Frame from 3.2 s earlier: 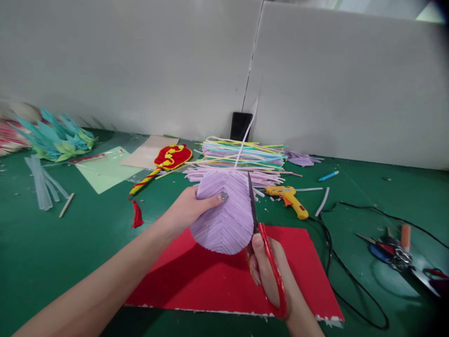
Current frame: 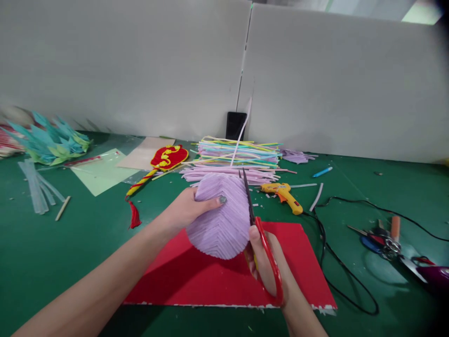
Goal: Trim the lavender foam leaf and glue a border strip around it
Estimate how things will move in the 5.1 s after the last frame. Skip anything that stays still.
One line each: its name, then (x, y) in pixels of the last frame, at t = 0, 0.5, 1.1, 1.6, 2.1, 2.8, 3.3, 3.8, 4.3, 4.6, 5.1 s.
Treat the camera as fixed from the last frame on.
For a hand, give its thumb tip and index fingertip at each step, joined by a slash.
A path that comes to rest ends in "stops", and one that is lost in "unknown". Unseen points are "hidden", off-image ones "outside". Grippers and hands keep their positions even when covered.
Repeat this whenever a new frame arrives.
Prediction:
lavender ribbed leaf: (220, 216) (219, 216) (219, 224) (226, 218) (235, 201) (206, 174) (238, 198) (247, 194) (260, 194) (260, 197) (261, 189)
red and yellow handled scissors: (255, 230) (254, 228) (271, 218) (281, 212) (285, 211) (274, 211) (290, 210) (298, 209) (307, 210) (308, 208) (306, 203)
left hand: (225, 200)/(221, 200) (224, 200)/(221, 200) (224, 203)/(224, 206) (206, 175)/(223, 193) (226, 202)/(228, 195) (200, 180)/(200, 165) (205, 182)/(226, 195) (258, 222)/(255, 199) (260, 243)/(255, 214) (254, 238)/(252, 215) (242, 223)/(249, 213)
right hand: (249, 224)/(251, 249) (248, 222)/(251, 250) (254, 219)/(256, 236) (253, 217)/(261, 227) (257, 212)/(266, 228) (259, 212)/(254, 225) (266, 212)/(279, 226) (274, 206)/(279, 220) (285, 205)/(288, 220) (287, 205)/(288, 211) (285, 199)/(286, 209)

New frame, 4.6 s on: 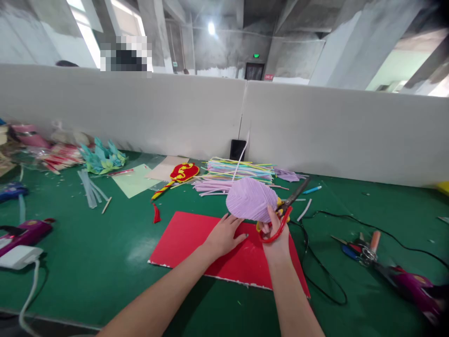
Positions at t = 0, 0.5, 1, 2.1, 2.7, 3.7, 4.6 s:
lavender ribbed leaf: (251, 200) (254, 196) (280, 187) (276, 192) (259, 189) (216, 171) (214, 169)
red and yellow handled scissors: (284, 209) (285, 206) (306, 209) (309, 211) (290, 204) (260, 201) (242, 210)
left hand: (248, 235)/(248, 218) (240, 224)/(246, 217) (232, 222)/(235, 219) (235, 224)/(236, 220) (234, 223)/(236, 217) (215, 175)/(217, 170) (215, 174)/(216, 168)
right hand: (269, 206)/(272, 213) (270, 203)/(272, 212) (296, 201)/(295, 207) (294, 205)/(296, 213) (276, 199)/(280, 210) (255, 201)/(245, 205) (240, 211)/(228, 216)

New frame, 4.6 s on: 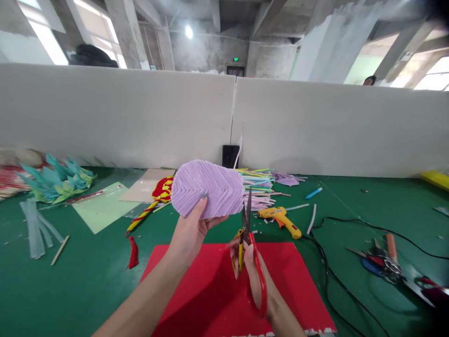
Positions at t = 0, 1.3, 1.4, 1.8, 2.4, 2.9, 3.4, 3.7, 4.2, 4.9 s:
left hand: (209, 198)/(209, 188) (218, 203)/(213, 188) (218, 203)/(213, 189) (218, 203)/(213, 188) (217, 201)/(213, 189) (211, 198)/(209, 188) (213, 199)/(211, 189) (214, 201)/(212, 190) stops
right hand: (247, 244)/(231, 249) (247, 241)/(236, 257) (248, 241)/(237, 257) (247, 240)/(238, 258) (242, 241)/(240, 261) (248, 242)/(236, 257) (247, 243)/(234, 251) (246, 241)/(234, 256) stops

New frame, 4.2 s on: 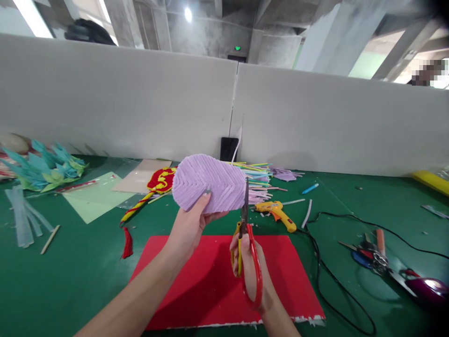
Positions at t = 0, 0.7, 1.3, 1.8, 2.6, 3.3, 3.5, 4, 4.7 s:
lavender ribbed leaf: (208, 183) (209, 184) (217, 189) (215, 189) (214, 189) (211, 187) (209, 186) (203, 181) (218, 192)
left hand: (212, 193)/(210, 182) (213, 193)/(211, 182) (221, 198)/(215, 184) (220, 198)/(213, 184) (220, 198)/(214, 184) (215, 195)/(212, 185) (213, 195)/(210, 183) (207, 190)/(205, 181) (218, 201)/(215, 186)
right hand: (243, 233)/(232, 250) (242, 232)/(231, 246) (250, 228)/(234, 241) (249, 228)/(233, 242) (243, 227)/(237, 250) (248, 229)/(235, 248) (244, 229)/(229, 244) (229, 235)/(234, 235) unknown

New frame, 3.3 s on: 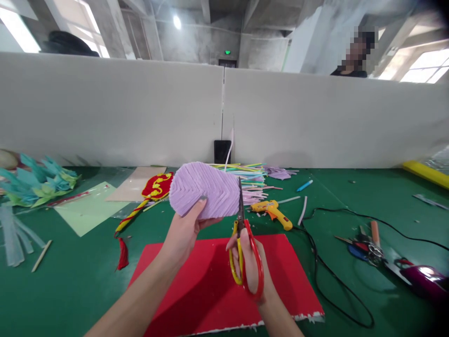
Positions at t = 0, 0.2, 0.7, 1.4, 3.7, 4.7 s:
lavender ribbed leaf: (204, 191) (202, 190) (195, 186) (212, 195) (206, 262) (206, 269)
red and yellow handled scissors: (243, 227) (241, 226) (242, 231) hidden (259, 256) (255, 262)
left hand: (208, 199)/(206, 189) (206, 199)/(203, 187) (199, 195)/(198, 185) (212, 204)/(208, 190) (216, 227)/(219, 231) (220, 233)/(219, 236)
right hand: (243, 231)/(231, 251) (238, 231)/(225, 246) (224, 238)/(230, 238) unknown

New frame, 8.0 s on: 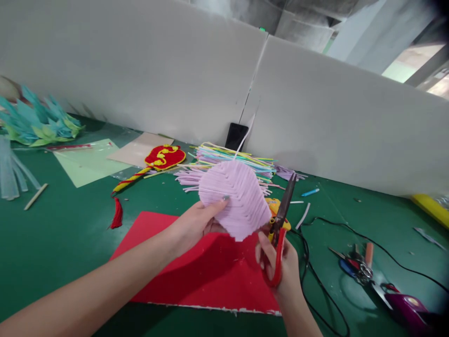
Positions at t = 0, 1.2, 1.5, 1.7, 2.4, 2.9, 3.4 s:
red and yellow handled scissors: (279, 228) (288, 225) (280, 227) stops
left hand: (229, 199)/(236, 204) (228, 202)/(231, 200) (231, 205)/(233, 201) (231, 204)/(233, 201) (233, 208)/(233, 201) stops
right hand: (259, 234)/(260, 235) (266, 230)/(266, 226) (260, 231)/(263, 227) stops

